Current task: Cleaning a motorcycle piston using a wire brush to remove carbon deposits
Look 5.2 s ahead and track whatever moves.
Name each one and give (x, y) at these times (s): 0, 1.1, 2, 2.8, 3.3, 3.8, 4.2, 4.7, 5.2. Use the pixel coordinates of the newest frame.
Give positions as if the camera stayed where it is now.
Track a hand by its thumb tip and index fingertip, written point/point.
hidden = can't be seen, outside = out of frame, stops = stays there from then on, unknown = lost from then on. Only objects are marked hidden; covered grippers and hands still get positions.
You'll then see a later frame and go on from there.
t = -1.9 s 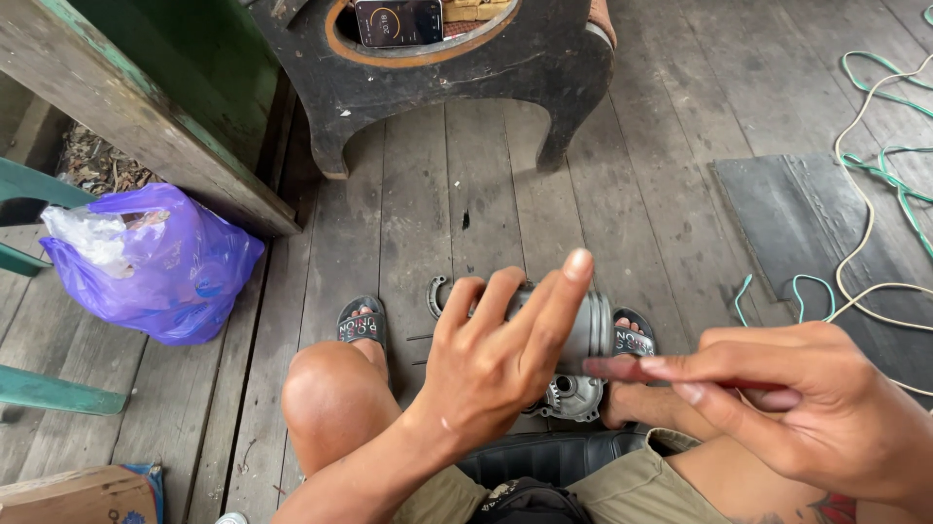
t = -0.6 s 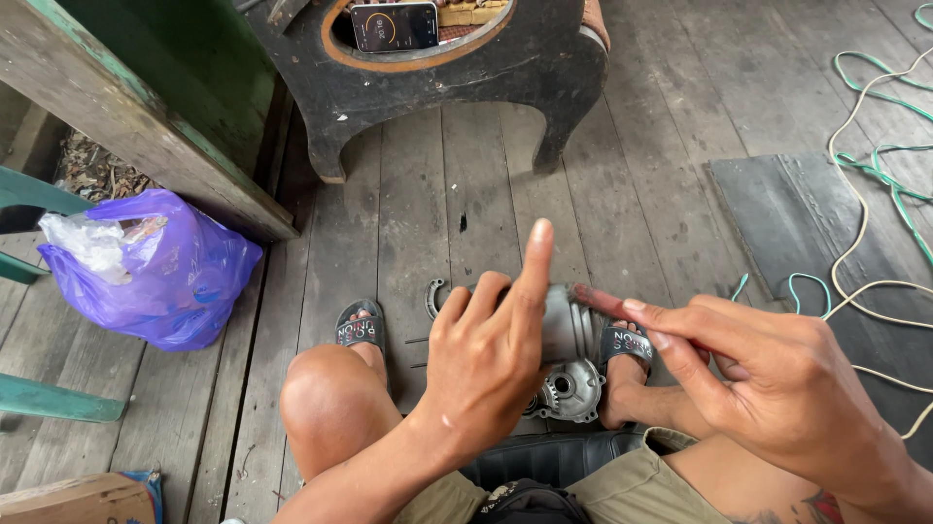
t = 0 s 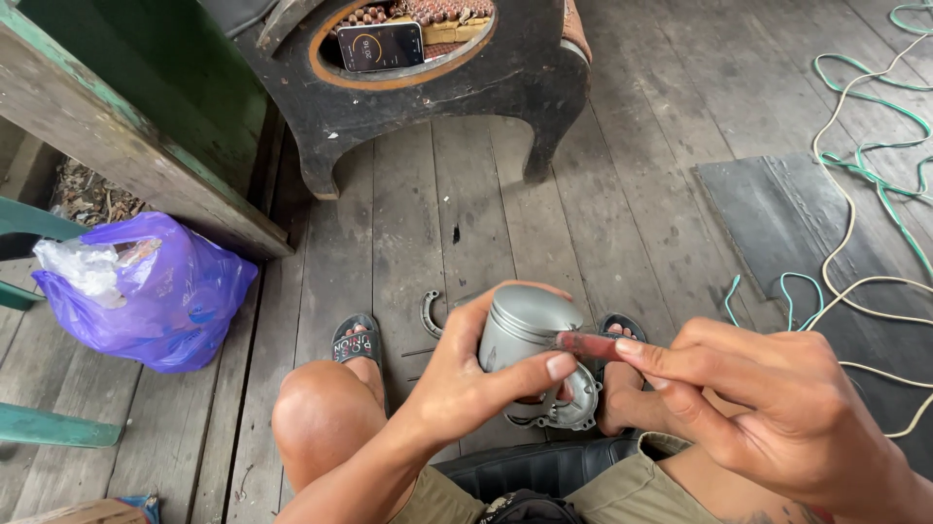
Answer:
silver metal piston: (528, 335) (554, 345) (549, 364) (548, 357) (544, 353) (544, 351) (540, 353) (535, 348) (532, 346)
red-handled wire brush: (604, 346) (582, 357) (606, 318) (604, 326) (596, 354) (599, 342) (601, 332) (606, 311) (595, 353)
left hand: (576, 365)/(570, 314) (597, 382)/(584, 333) (593, 404)/(582, 319) (593, 392)/(569, 314) (592, 385)/(563, 314) (593, 383)/(562, 312) (592, 381)/(562, 311) (587, 373)/(554, 303) (582, 372)/(551, 305)
right hand: (659, 378)/(634, 357) (650, 377)/(609, 359) (654, 355)/(624, 326) (648, 365)/(616, 330) (650, 382)/(616, 354) (649, 375)/(614, 338) (647, 369)/(611, 334) (652, 347)/(617, 313) (647, 383)/(610, 351)

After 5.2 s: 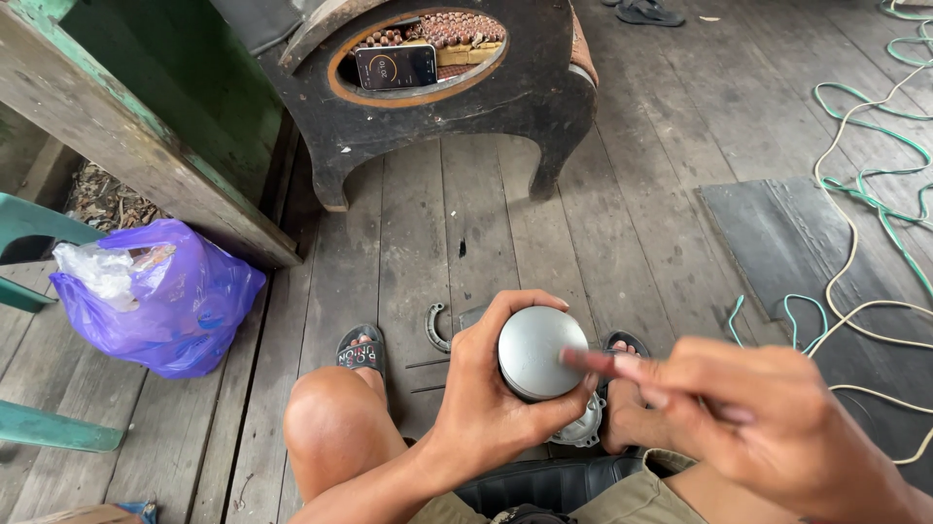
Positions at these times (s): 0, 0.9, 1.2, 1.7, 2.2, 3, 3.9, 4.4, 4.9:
silver metal piston: (542, 354) (543, 355) (544, 358) (545, 356) (547, 355) (547, 356) (565, 367) (573, 372) (573, 372)
red-handled wire brush: (604, 362) (605, 346) (601, 377) (607, 335) (609, 334) (606, 352) (593, 372) (606, 335) (597, 362)
left hand: (591, 380)/(562, 315) (595, 379)/(563, 314) (588, 387)/(564, 317) (595, 383)/(563, 315) (595, 380)/(565, 313) (594, 381)/(564, 314) (597, 398)/(582, 329) stops
right hand: (654, 392)/(618, 360) (653, 384)/(621, 344) (660, 398)/(623, 370) (656, 373)/(623, 339) (656, 374)/(626, 339) (654, 384)/(620, 345) (650, 400)/(610, 371) (649, 371)/(617, 341) (651, 396)/(612, 359)

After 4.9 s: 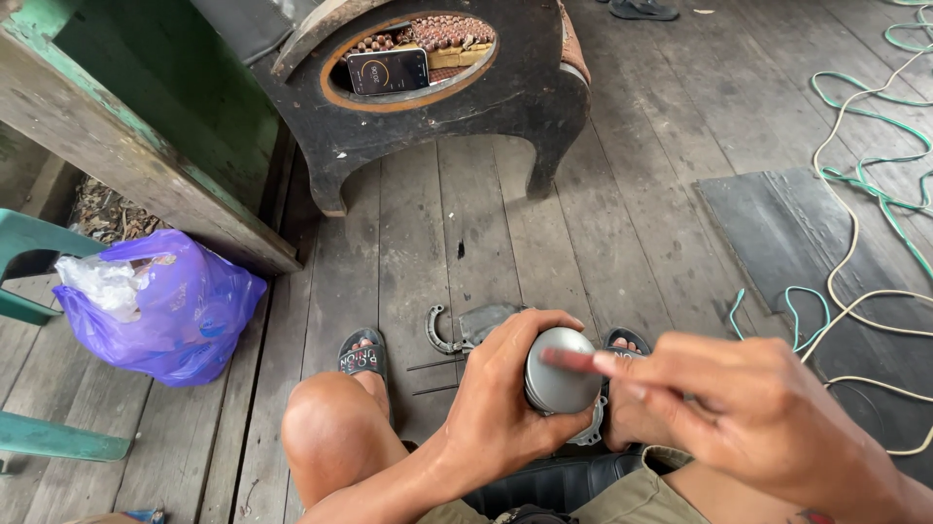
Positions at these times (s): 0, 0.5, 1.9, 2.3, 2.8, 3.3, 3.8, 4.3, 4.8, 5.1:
red-handled wire brush: (586, 362) (578, 391) (592, 336) (583, 356) (574, 399) (591, 359) (586, 345) (578, 394) (587, 362) (578, 385)
right hand: (640, 395)/(600, 359) (638, 415)/(595, 382) (644, 371)/(605, 342) (635, 386)/(599, 360) (636, 418)/(592, 390) (645, 394)/(609, 369) (640, 380)/(599, 350) (634, 414)/(597, 383) (642, 390)/(605, 365) (637, 407)/(596, 374)

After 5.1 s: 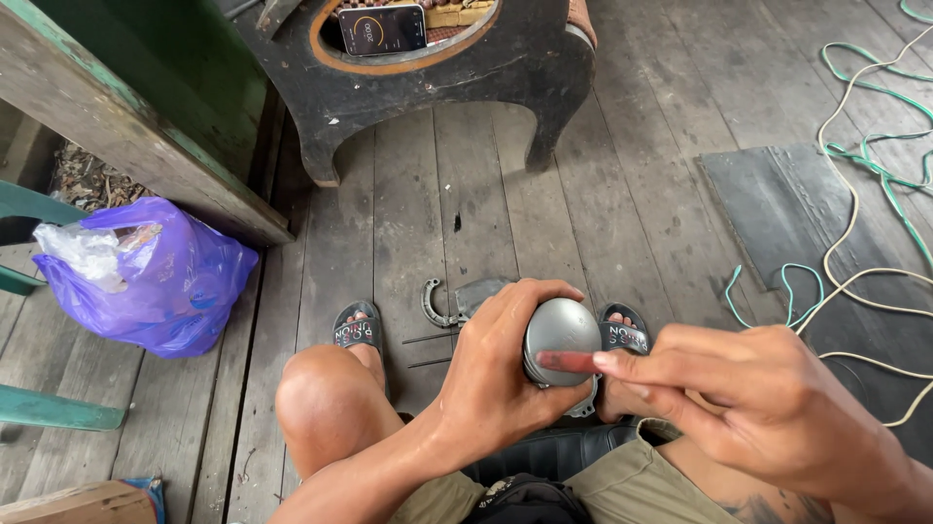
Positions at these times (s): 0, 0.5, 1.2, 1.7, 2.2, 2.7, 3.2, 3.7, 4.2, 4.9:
silver metal piston: (561, 342) (563, 344) (565, 342) (564, 346) (561, 346) (561, 346) (559, 345) (553, 341) (534, 330) (534, 324)
red-handled wire brush: (583, 362) (600, 320) (578, 376) (594, 330) (600, 310) (590, 348) (593, 347) (606, 317) (596, 347) (583, 352)
right hand: (643, 385)/(603, 352) (649, 360)/(613, 328) (638, 396)/(597, 367) (647, 363)/(607, 337) (648, 348)/(613, 314) (646, 379)/(607, 343) (649, 378)/(610, 351) (656, 353)/(622, 323) (653, 372)/(617, 340) (635, 381)/(607, 357)

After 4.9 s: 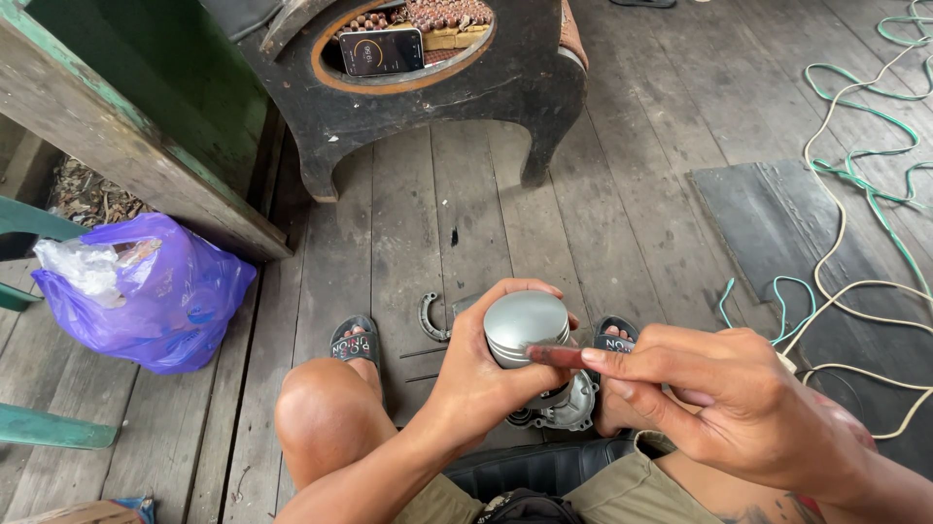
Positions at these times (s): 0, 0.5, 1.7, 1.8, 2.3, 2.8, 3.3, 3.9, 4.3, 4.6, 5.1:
silver metal piston: (526, 332) (538, 334) (570, 346) (590, 332) (552, 355) (523, 353) (498, 339) (533, 358) (537, 366) (528, 360) (528, 357)
red-handled wire brush: (573, 358) (571, 357) (605, 381) (631, 367) (571, 390) (565, 367) (524, 365) (565, 385) (562, 387) (556, 406) (571, 385)
left hand: (570, 366)/(560, 305) (578, 366)/(560, 307) (566, 294)/(597, 300) (583, 269)/(621, 280) (540, 311)/(580, 301) (507, 318)/(545, 295) (473, 292)/(519, 284) (520, 318)/(547, 305) (528, 329)/(551, 315) (521, 325)/(541, 309) (523, 325)/(537, 307)
right hand: (623, 386)/(595, 363) (621, 379)/(589, 358) (672, 393)/(636, 376) (693, 385)/(659, 369) (632, 409)/(597, 382) (600, 392)/(586, 360) (569, 392)/(534, 364) (602, 411)/(576, 385) (599, 409)/(573, 382) (587, 416)/(569, 386) (595, 405)/(575, 372)

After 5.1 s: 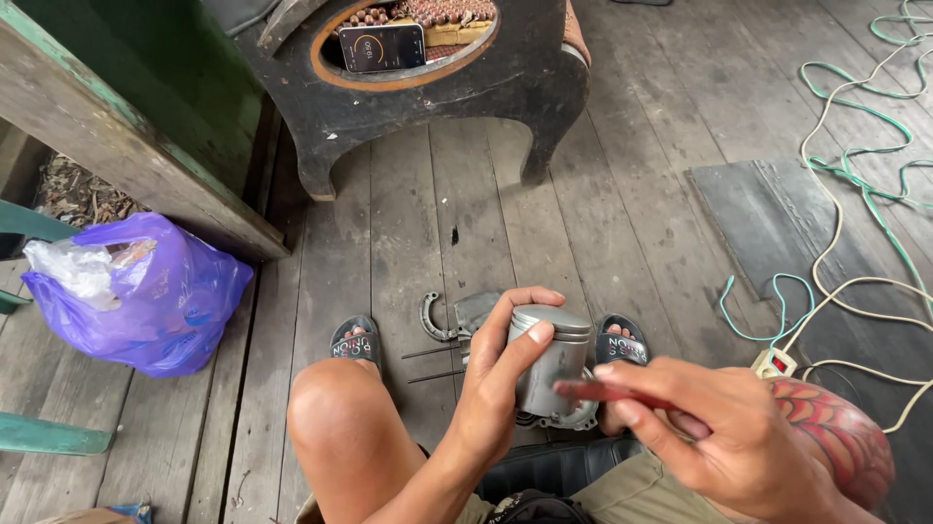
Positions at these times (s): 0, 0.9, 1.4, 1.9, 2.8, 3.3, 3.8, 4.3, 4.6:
red-handled wire brush: (598, 390) (576, 417) (598, 376) (575, 411) (581, 400) (601, 365) (576, 407) (602, 367) (595, 379)
right hand: (623, 410)/(602, 376) (616, 424)/(584, 390) (625, 405)/(595, 368) (616, 423)/(582, 390) (620, 413)/(590, 376) (633, 391)/(607, 354) (611, 421)/(584, 384) (632, 397)/(605, 359) (628, 405)/(601, 368)

